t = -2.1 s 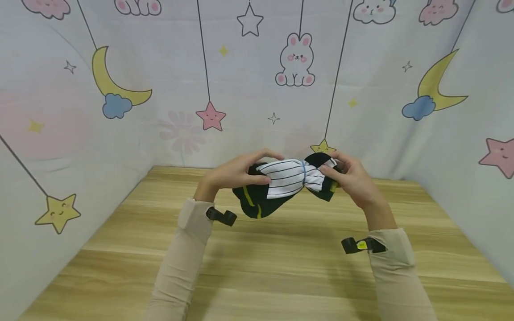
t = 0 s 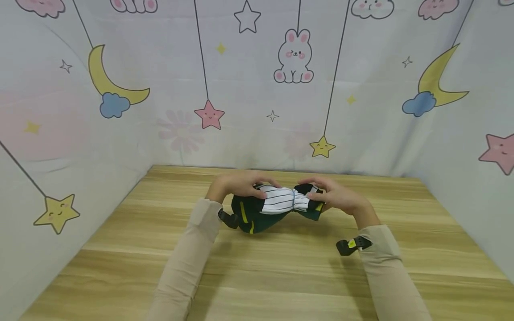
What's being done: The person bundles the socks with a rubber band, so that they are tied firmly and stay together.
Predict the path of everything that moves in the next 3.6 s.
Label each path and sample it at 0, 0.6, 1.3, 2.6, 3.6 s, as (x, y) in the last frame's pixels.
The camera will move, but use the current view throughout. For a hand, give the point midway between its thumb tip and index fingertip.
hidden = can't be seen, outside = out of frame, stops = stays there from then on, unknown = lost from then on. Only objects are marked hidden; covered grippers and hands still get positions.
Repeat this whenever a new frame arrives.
bundle of striped white and dark green socks with rubber band: (277, 205) (275, 215) (274, 217) stops
left hand: (270, 192) (269, 201) (271, 202) (273, 212) (270, 211)
right hand: (297, 188) (294, 199) (288, 209) (287, 216) (284, 212)

